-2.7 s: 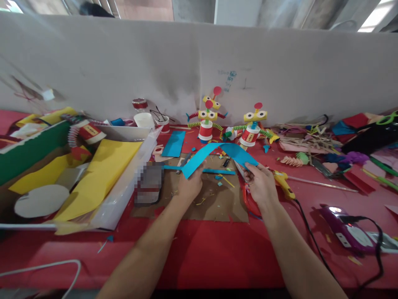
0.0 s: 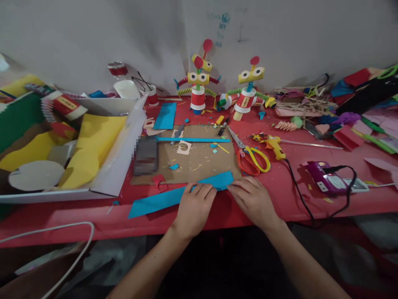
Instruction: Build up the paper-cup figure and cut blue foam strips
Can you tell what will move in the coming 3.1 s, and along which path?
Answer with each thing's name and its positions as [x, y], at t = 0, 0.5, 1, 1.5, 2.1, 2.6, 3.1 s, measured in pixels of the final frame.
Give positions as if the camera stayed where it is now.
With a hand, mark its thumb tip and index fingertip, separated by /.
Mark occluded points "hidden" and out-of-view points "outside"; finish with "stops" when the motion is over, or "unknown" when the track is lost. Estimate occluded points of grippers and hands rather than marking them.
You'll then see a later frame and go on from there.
long wide blue foam strip: [182, 195] [184, 179] [185, 179] [182, 178] [185, 177] [190, 177] [189, 178]
left hand: [213, 194]/[216, 191] [206, 183]/[210, 181] [208, 177]/[208, 179] [209, 176]/[207, 177] [208, 176]/[204, 178] [182, 183]/[178, 187] [154, 190]/[150, 194]
right hand: [233, 190]/[225, 186] [231, 179]/[224, 176] [229, 171]/[229, 173] [228, 169]/[230, 171] [218, 190]/[214, 176] [214, 193]/[210, 177] [213, 193]/[210, 177]

